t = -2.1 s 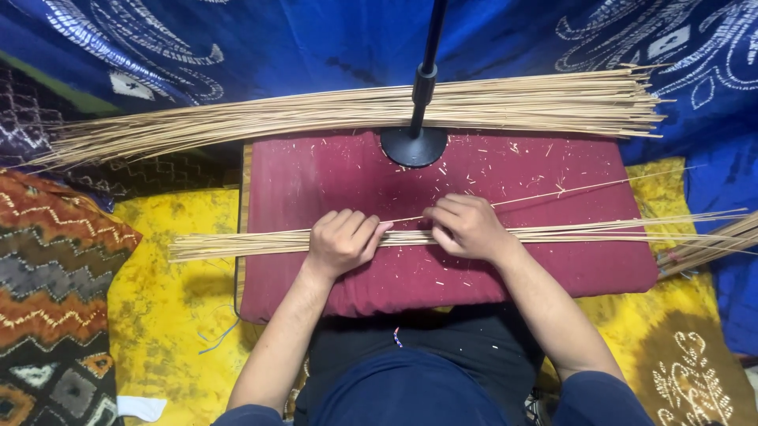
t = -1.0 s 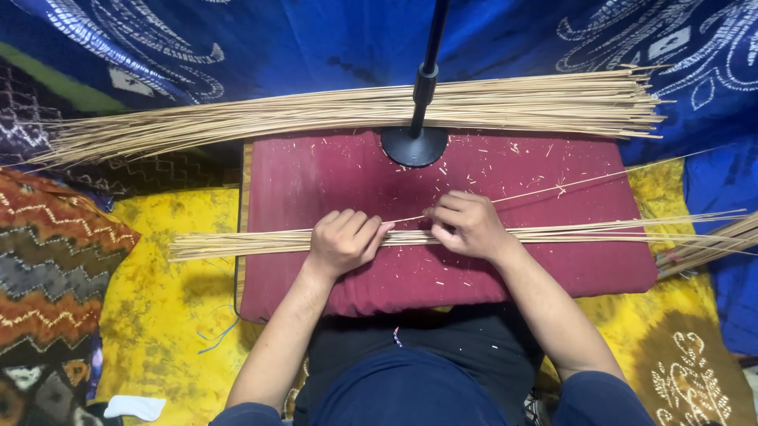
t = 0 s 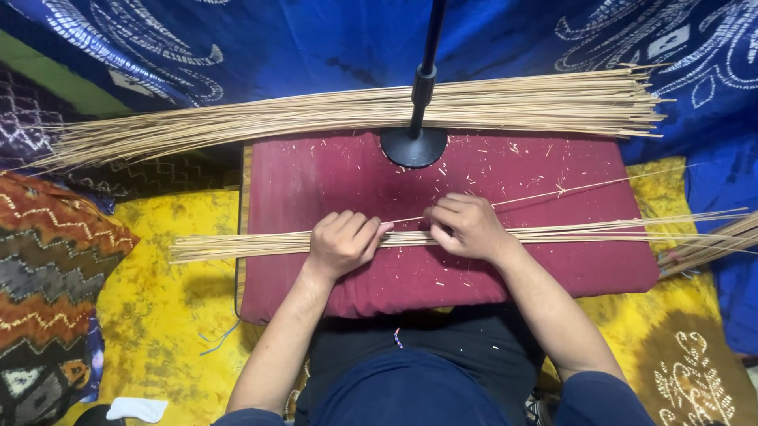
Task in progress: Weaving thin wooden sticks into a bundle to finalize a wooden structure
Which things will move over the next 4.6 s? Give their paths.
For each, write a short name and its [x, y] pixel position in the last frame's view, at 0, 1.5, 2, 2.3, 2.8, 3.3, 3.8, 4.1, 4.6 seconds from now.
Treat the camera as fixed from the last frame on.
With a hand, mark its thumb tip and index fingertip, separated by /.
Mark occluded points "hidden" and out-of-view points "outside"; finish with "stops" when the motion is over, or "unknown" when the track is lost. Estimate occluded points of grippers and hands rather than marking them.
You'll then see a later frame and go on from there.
thin wooden stick: [454, 212] [453, 211] [456, 197] [459, 183] [462, 209] [463, 213] stops
left hand: [384, 221]/[374, 222] [382, 219]/[376, 219] [356, 206]/[352, 207] [337, 195]/[335, 199] [378, 218]/[372, 216] [387, 221]/[376, 221] [379, 222]/[375, 222] stops
right hand: [431, 220]/[433, 221] [425, 215]/[445, 221] [448, 193]/[451, 196] [464, 180]/[461, 181] [436, 209]/[456, 211] [429, 218]/[456, 221] stops

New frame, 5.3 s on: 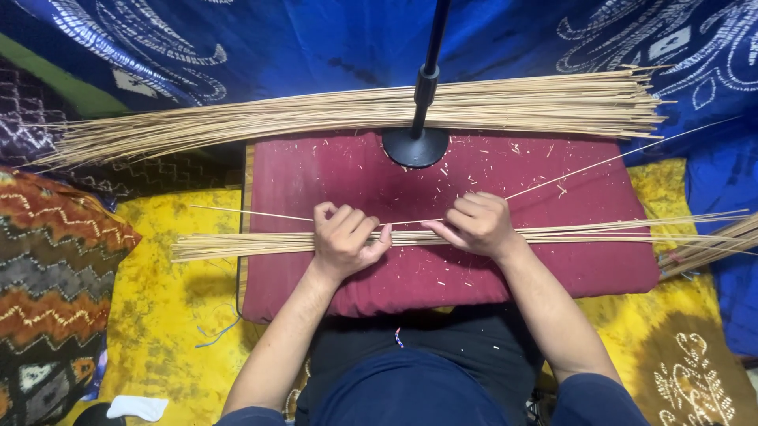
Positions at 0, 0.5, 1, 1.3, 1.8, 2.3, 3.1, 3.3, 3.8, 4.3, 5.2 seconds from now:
thin wooden stick: [467, 214] [472, 214] [449, 220] [456, 194] [490, 181] [440, 188] [437, 233] [441, 236] stops
left hand: [385, 224]/[374, 225] [388, 222]/[380, 223] [383, 218]/[375, 224] [377, 193]/[368, 199] [297, 161]/[295, 165] [356, 181]/[350, 183] [386, 234]/[380, 233] [386, 235]/[382, 234] stops
right hand: [430, 219]/[458, 223] [435, 218]/[463, 224] [437, 217]/[467, 224] [441, 185]/[472, 200] [496, 172]/[514, 185] [409, 185]/[411, 188] [405, 234]/[409, 234] [404, 235]/[410, 236] [409, 235]/[404, 241] [415, 238]/[406, 242] [407, 242]/[409, 234]

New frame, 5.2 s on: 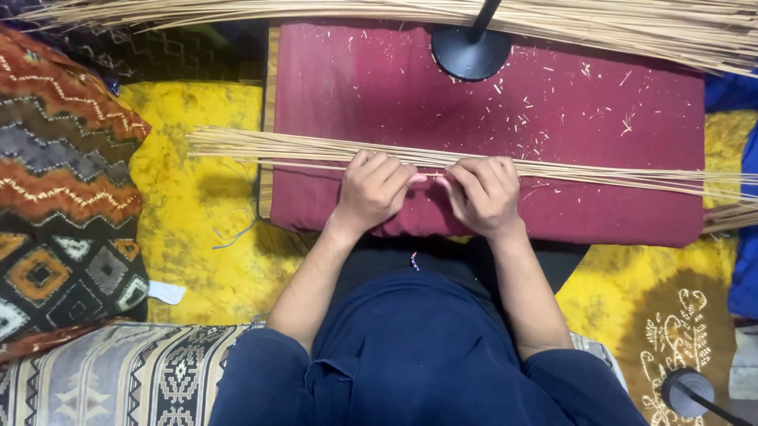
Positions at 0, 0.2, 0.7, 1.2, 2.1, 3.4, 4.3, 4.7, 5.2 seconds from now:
thin wooden stick: [489, 178] [489, 177] [483, 173] [480, 173] [480, 182] [487, 188] [507, 183] [501, 174] [511, 146]
left hand: [418, 172]/[414, 170] [418, 170]/[416, 168] [420, 168]/[422, 163] [422, 174]/[424, 167] [422, 179]/[419, 174] [429, 187]/[422, 180] [427, 185]/[426, 176] [423, 181]/[420, 170] [426, 137]/[420, 130]
right hand: [443, 176]/[447, 167] [445, 170]/[445, 170] [443, 166]/[442, 169] [439, 166]/[437, 169] [433, 179]/[433, 179] [432, 193]/[438, 187] [436, 185]/[436, 182] [437, 183]/[439, 177] [444, 138]/[450, 137]

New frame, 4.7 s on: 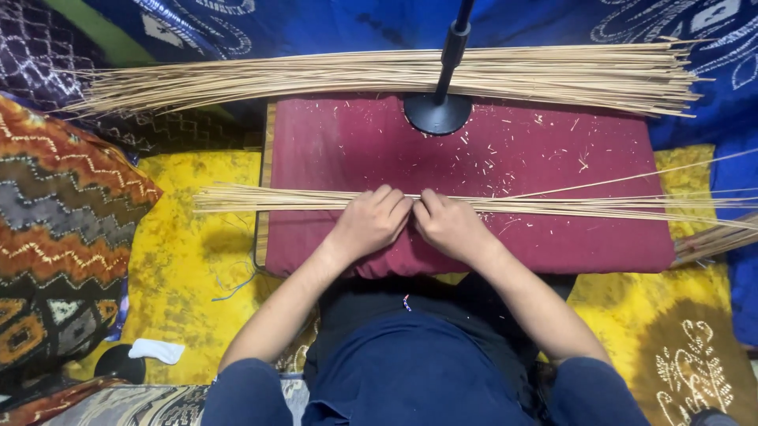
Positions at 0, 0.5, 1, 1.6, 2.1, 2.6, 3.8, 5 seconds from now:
thin wooden stick: [476, 201] [484, 177] [486, 169] [485, 166] [489, 169] [487, 168] [498, 152] [496, 163]
left hand: [409, 209]/[406, 200] [411, 172]/[406, 167] [413, 169]/[411, 163] [416, 164]/[413, 159] [415, 164]/[410, 159] [415, 163]/[409, 158] [416, 158]/[417, 153] [421, 162]/[419, 159]
right hand: [423, 211]/[424, 206] [427, 173]/[432, 172] [432, 174]/[437, 170] [430, 164]/[437, 165] [431, 164]/[436, 163] [431, 169]/[436, 165] [441, 150]/[436, 154] [439, 155]/[435, 159]

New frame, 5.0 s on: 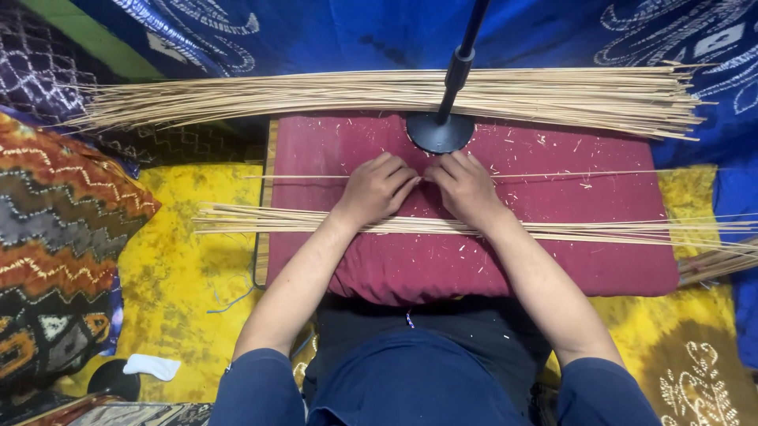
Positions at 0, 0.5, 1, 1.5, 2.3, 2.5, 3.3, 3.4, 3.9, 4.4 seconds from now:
thin wooden stick: [488, 176] [485, 177] [486, 179] [487, 182] [487, 184] [488, 183] [487, 182] [488, 179] [484, 160] [487, 174]
left hand: [416, 177]/[414, 175] [417, 179]/[413, 176] [415, 183]/[412, 179] [417, 184]/[413, 181] [417, 184]/[414, 182] [416, 183]/[412, 181] [416, 182]/[413, 180] [415, 180]/[412, 178] [402, 169]/[398, 167] [414, 176]/[410, 171]
right hand: [433, 171]/[429, 175] [429, 180]/[431, 176] [432, 188]/[434, 182] [428, 187]/[433, 179] [433, 188]/[440, 188] [434, 188]/[442, 190] [433, 186]/[434, 184] [435, 183]/[436, 180] [444, 168]/[438, 164] [444, 177]/[428, 175]

